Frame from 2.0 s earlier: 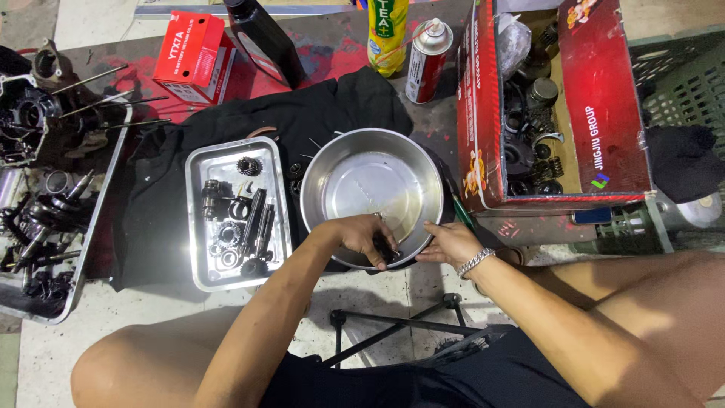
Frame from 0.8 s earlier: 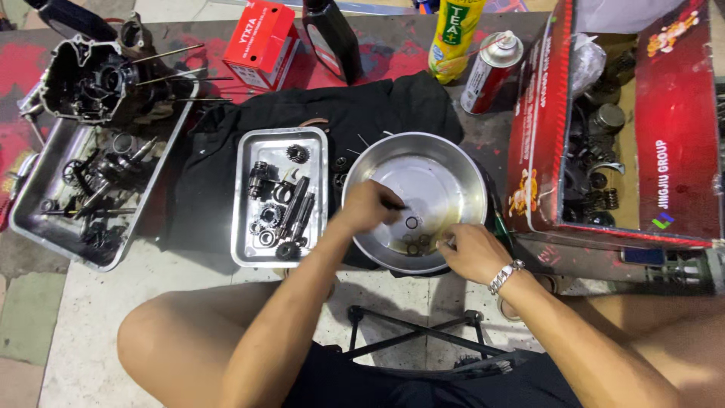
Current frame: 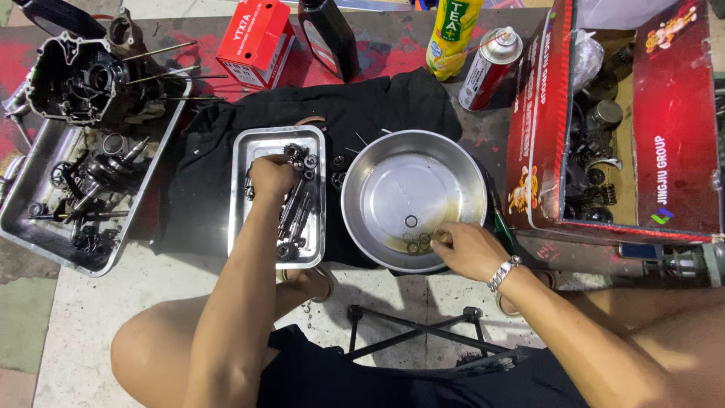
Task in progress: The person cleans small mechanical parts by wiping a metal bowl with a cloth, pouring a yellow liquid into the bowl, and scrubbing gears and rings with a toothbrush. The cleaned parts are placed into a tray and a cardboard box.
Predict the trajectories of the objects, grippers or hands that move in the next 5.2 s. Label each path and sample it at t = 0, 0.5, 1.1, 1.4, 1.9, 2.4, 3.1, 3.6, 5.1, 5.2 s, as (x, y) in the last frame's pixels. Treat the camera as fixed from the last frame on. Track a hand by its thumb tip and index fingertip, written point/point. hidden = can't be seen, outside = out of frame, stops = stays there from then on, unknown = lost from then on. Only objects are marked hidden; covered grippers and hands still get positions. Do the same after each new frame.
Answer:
bunch of thin metal rings: (418, 243) (418, 243) (407, 244) (403, 240) (406, 245) (413, 241) (414, 233) (413, 229) (248, 168) (251, 168)
left hand: (291, 164)/(286, 156) (406, 224)/(410, 214) (402, 228)/(401, 219) (399, 228)/(395, 219) (396, 234)/(401, 226) (399, 234)/(402, 233) (405, 244)/(410, 228) (412, 242)/(413, 226) (261, 172)/(238, 163) (284, 166)/(265, 149)
right hand: (434, 244)/(440, 232) (443, 243)/(441, 233) (425, 248)/(427, 234) (424, 245)/(425, 238) (435, 233)/(430, 230) (430, 236)/(426, 228) (425, 232)/(423, 224) (419, 228)/(418, 222) (417, 239)/(416, 229) (417, 240)/(414, 231)

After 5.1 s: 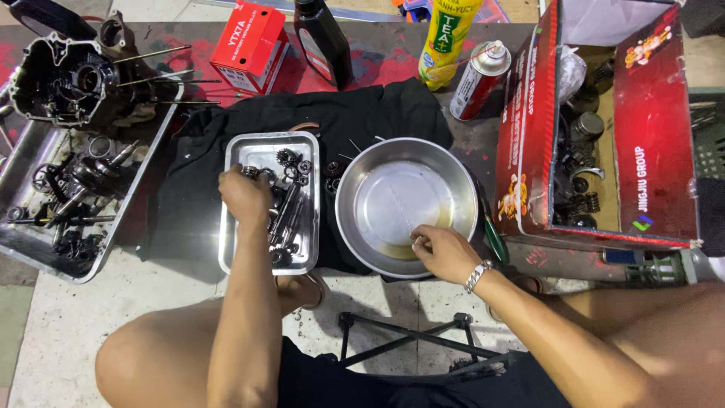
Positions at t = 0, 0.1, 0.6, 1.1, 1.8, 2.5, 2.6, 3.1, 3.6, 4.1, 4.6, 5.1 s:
round steel bowl: (407, 207) (407, 207) (407, 207) (407, 207) (407, 207) (407, 207) (407, 207) (409, 211) (347, 160) (269, 164) (386, 198) (396, 213)
white toothbrush: hidden hidden hidden hidden hidden hidden hidden hidden (472, 175) (472, 175) (474, 160) (475, 148)
bunch of thin metal rings: (249, 172) (252, 173) (266, 176) stops
black toothed gear: (333, 169) (333, 169) (329, 151) (427, 242) (425, 236) (423, 241) (429, 247) (404, 252) stops
left hand: (262, 177)/(239, 168) (284, 172)/(266, 154) (340, 167)/(330, 152) (418, 254)/(430, 232) (423, 248)/(426, 229) (409, 242)/(409, 229) (416, 248)/(413, 239) (359, 232)/(338, 217) (292, 219)/(294, 219) (216, 231)/(217, 228) (322, 227)/(325, 228) (330, 227)/(332, 226)
right hand: (416, 246)/(415, 237) (416, 247)/(413, 239) (437, 242)/(436, 230) (453, 244)/(451, 232) (449, 241)/(447, 232) (446, 246)/(446, 235) (445, 248)/(445, 238) (445, 252)/(444, 237) (483, 237)/(482, 233) (436, 206)/(433, 195) (457, 179)/(454, 160) (467, 164)/(476, 158)

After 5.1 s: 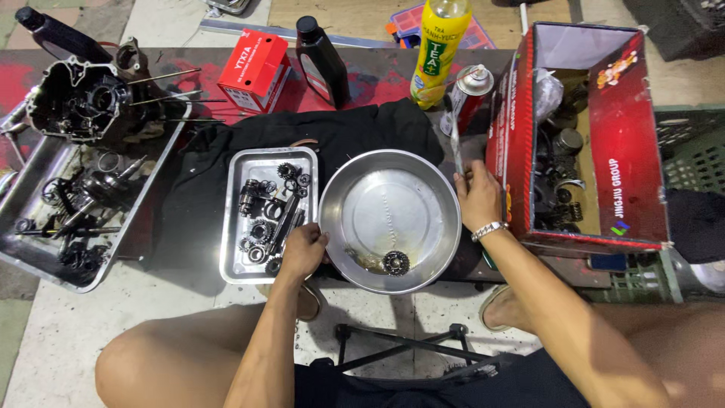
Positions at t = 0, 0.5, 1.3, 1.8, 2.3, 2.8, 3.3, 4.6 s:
white toothbrush: (458, 156) (446, 251) (449, 290) (423, 287) (417, 280) (418, 284) (422, 285) (437, 290)
black toothed gear: (395, 263) (395, 263) (392, 249) (394, 234) (393, 233) (394, 233) (396, 234) (400, 233)
left hand: (327, 233)/(328, 233) (333, 234)/(331, 239) (390, 260)/(389, 234) (393, 245)/(390, 220) (392, 245)/(392, 220) (393, 246)/(393, 222) (401, 244)/(392, 222) (403, 245)/(395, 217)
right hand: (457, 176)/(466, 170) (455, 264)/(456, 243) (470, 280)/(453, 261) (430, 288)/(425, 252) (431, 278)/(425, 246) (438, 291)/(427, 257) (436, 295)/(426, 261) (433, 288)/(426, 256)

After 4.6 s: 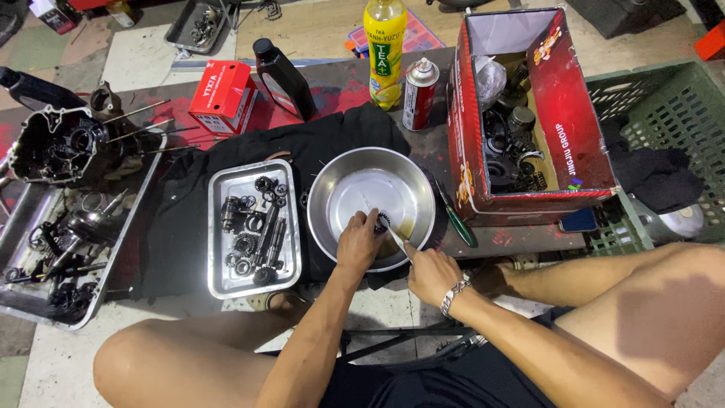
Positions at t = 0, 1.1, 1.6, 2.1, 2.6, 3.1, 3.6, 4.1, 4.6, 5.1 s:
left hand: (386, 236)/(375, 211) (387, 237)/(367, 221) (376, 246)/(368, 219) (373, 242)/(365, 222) (372, 239)/(364, 219) (373, 244)/(365, 215) (376, 242)/(367, 222) (376, 244)/(367, 225) stops
right hand: (418, 269)/(408, 241) (425, 284)/(416, 255) (425, 270)/(420, 248) (411, 281)/(406, 252) (415, 282)/(408, 252) (420, 275)/(415, 252) (406, 275)/(401, 246) (417, 285)/(411, 257) (418, 273)/(413, 246) (414, 275)/(413, 248)

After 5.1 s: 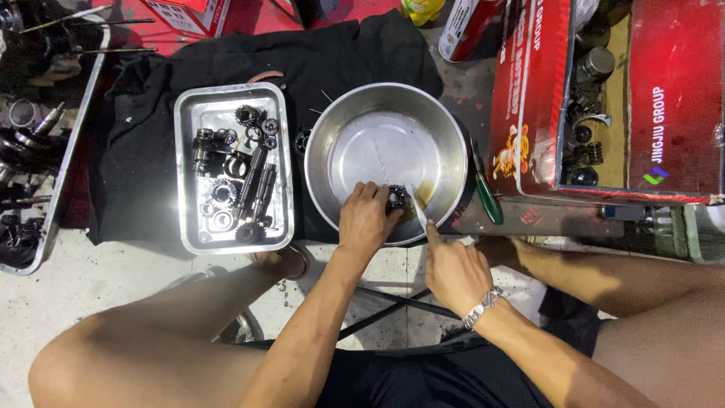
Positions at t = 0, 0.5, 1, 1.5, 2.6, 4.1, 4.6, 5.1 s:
white toothbrush: (420, 213) (416, 217) (417, 223) (438, 226) (422, 221) (453, 220) (447, 221) (453, 217)
left hand: (398, 214)/(387, 193) (396, 216)/(389, 187) (396, 216)/(388, 188) (395, 221)/(393, 185) (403, 214)/(393, 188) (388, 220)/(388, 198) (406, 219)/(399, 201) (394, 191)/(400, 193)
right hand: (437, 260)/(437, 224) (434, 265)/(431, 224) (439, 271)/(432, 230) (449, 263)/(444, 227) (445, 277)/(438, 233) (460, 250)/(459, 218) (455, 250)/(453, 221) (459, 242)/(457, 215)

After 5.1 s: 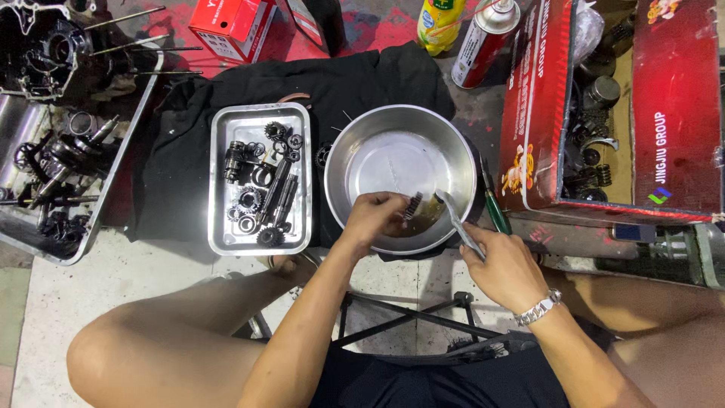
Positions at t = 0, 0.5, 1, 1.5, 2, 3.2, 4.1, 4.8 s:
white toothbrush: (459, 224) (446, 243) (481, 214) (477, 208) (464, 209) (455, 208) (465, 204) (471, 204)
black toothed gear: (411, 207) (425, 207) (441, 188) (424, 167) (392, 204) (259, 140) stops
toothed gear with wide hole: (250, 199) (250, 199) (250, 199) (250, 199) (250, 199) (247, 189) (413, 218) (420, 206)
left hand: (405, 198)/(410, 201) (425, 207)/(415, 206) (418, 203)/(411, 178) (422, 169)/(422, 167) (409, 217)/(380, 200) (264, 194)/(242, 184) (406, 235)/(421, 204) (416, 218)/(420, 196)
right hand: (463, 247)/(463, 222) (445, 258)/(448, 235) (485, 233)/(488, 215) (482, 228)/(484, 213) (471, 233)/(475, 213) (461, 230)/(468, 210) (471, 225)/(473, 204) (474, 224)/(477, 202)

